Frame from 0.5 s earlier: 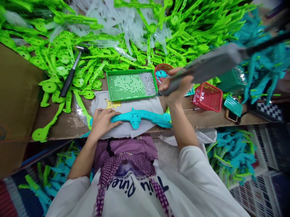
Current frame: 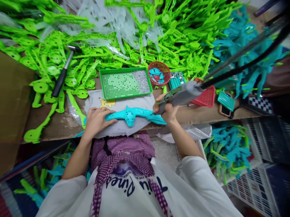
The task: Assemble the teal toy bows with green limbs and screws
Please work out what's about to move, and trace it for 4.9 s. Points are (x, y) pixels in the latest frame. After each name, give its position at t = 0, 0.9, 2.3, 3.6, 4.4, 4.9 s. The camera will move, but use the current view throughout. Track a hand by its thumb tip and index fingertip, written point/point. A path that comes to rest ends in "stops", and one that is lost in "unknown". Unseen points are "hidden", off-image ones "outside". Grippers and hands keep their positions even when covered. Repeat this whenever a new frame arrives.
gray hanging electric screwdriver: (181, 96) (167, 57) (205, 98) (202, 95) (209, 98) (231, 101)
left hand: (116, 118)/(116, 113) (117, 119)/(116, 113) (116, 118)/(115, 112) (156, 122)/(162, 112) stops
right hand: (168, 106)/(156, 101) (145, 60)/(138, 67) (192, 106)/(176, 100) (187, 107)/(172, 100) (193, 106)/(176, 101) (206, 111)/(183, 101)

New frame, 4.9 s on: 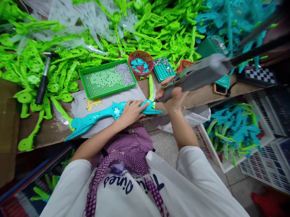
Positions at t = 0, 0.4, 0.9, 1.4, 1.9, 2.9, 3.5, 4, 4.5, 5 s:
teal toy bow with green limbs: (117, 110) (117, 110) (117, 110) (117, 110) (116, 109) (111, 108) (110, 108) (110, 108) (117, 112) (118, 111)
gray hanging electric screwdriver: (197, 74) (183, 76) (183, 77) (181, 78) (174, 79) (115, 44) (115, 46) (140, 29) (222, 74) (196, 89)
left hand: (145, 115)/(149, 103) (145, 114)/(148, 102) (145, 114)/(149, 102) (144, 114)/(149, 102) (141, 115)/(144, 104) (143, 116)/(144, 103) (143, 116)/(144, 104) (143, 115)/(145, 103) (163, 119)/(162, 118) (161, 109)/(162, 112)
right hand: (174, 90)/(159, 85) (166, 88)/(155, 86) (165, 89)/(155, 88) (163, 88)/(155, 88) (154, 90)/(152, 93) (105, 50)/(109, 62) (101, 54)/(107, 62) (130, 44)/(127, 53) (191, 87)/(175, 84) (174, 97)/(163, 97)

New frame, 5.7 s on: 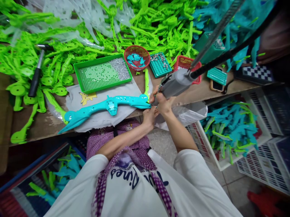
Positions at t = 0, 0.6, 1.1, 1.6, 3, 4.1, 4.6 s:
gray hanging electric screwdriver: (174, 84) (162, 59) (78, 47) (46, 34) (20, 35) outside outside
left hand: (158, 105)/(155, 109) (156, 113)/(155, 113) (84, 85)/(73, 62) (78, 57)/(69, 57) (67, 65)/(56, 58) (64, 114)/(61, 111) (60, 119)/(52, 118)
right hand: (154, 93)/(152, 96) (147, 78)/(143, 77) (117, 68)/(116, 55) (178, 75)/(177, 74) (114, 85)/(120, 86) (129, 98)/(132, 101) (129, 99)/(132, 102)

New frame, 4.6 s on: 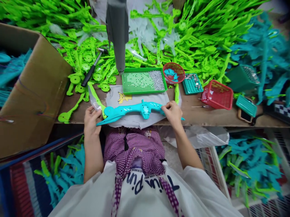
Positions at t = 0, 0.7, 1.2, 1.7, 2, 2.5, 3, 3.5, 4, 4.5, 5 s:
teal toy bow with green limbs: (145, 109) (146, 111) (145, 112) (146, 116) (149, 113) (146, 110) (149, 109) (147, 111) (157, 110) (164, 110) (160, 111)
small thin metal pick tool: (200, 107) (200, 107) (200, 107) (200, 107) (200, 107) hidden hidden hidden (198, 107) (212, 126) (226, 126)
left hand: (102, 109)/(94, 107) (101, 117)/(97, 107) (93, 111)/(96, 111) (95, 117)/(93, 114) (96, 111)/(94, 107) (164, 135)/(159, 120) (191, 113)/(183, 112) (190, 123)/(182, 122) (192, 128)/(184, 118) (191, 125)/(182, 114) (186, 125)/(180, 117)
right hand: (162, 107)/(164, 111) (114, 123)/(110, 126) (114, 121)/(117, 128) (179, 103)/(180, 101) (189, 93)/(190, 97) (205, 90)/(198, 93) (211, 84)/(204, 89) (204, 83)/(190, 83) (201, 107)/(196, 106) (199, 129)/(194, 129) (201, 129)/(200, 132)

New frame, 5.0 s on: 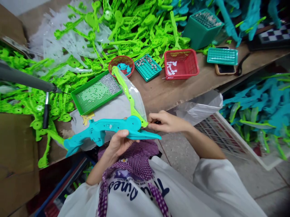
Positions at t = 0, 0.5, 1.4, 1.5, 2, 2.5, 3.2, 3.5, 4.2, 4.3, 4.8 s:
teal toy bow with green limbs: (96, 131) (96, 131) (102, 129) (100, 126) (104, 126) (108, 127) (101, 127) (100, 127) (103, 128) (104, 128) (100, 128)
black-handled hammer: (47, 105) (47, 105) (47, 105) (47, 105) (47, 105) (47, 105) (47, 105) (47, 105) (50, 109) (49, 109) (40, 105)
small thin metal pick tool: (151, 122) (145, 130) (141, 103) (141, 100) stops
left hand: (131, 131)/(134, 118) (131, 132)/(134, 118) (136, 124)/(133, 123) (135, 122)/(132, 122) (137, 123)/(135, 120) (127, 148)/(130, 140) (100, 138)/(98, 127) (103, 136)/(100, 126) (102, 135)/(103, 134) (102, 135)/(103, 133) (102, 133)/(102, 128)
right hand: (147, 128)/(152, 129) (144, 131)/(150, 130) (128, 87)/(131, 89) (139, 86)/(138, 86) (156, 95)/(155, 92) (161, 86)/(156, 89) (141, 96)/(143, 101) (124, 102)/(127, 107) (43, 116)/(47, 106) unknown

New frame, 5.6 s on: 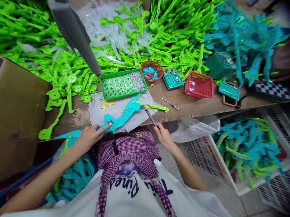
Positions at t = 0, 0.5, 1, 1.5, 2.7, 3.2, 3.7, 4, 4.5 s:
teal toy bow with green limbs: (111, 122) (110, 122) (115, 119) (129, 111) (127, 110) (126, 111) (124, 106) (121, 105) (124, 104)
black-handled hammer: (153, 122) (164, 119) (172, 126) (129, 129) (101, 137) (140, 69) (123, 67) (112, 65) (112, 65)
left hand: (103, 133)/(109, 125) (102, 135)/(110, 125) (110, 129)/(116, 120) (73, 143)/(64, 140) (78, 138)/(79, 141) (73, 146)/(69, 143) (55, 139)/(51, 142) (54, 130)/(49, 136) (61, 128)/(33, 126)
right hand: (156, 128)/(155, 130) (158, 122)/(158, 128) (169, 125)/(167, 131) (131, 132)/(132, 134) (101, 138)/(107, 138) (134, 68)/(134, 69) unknown

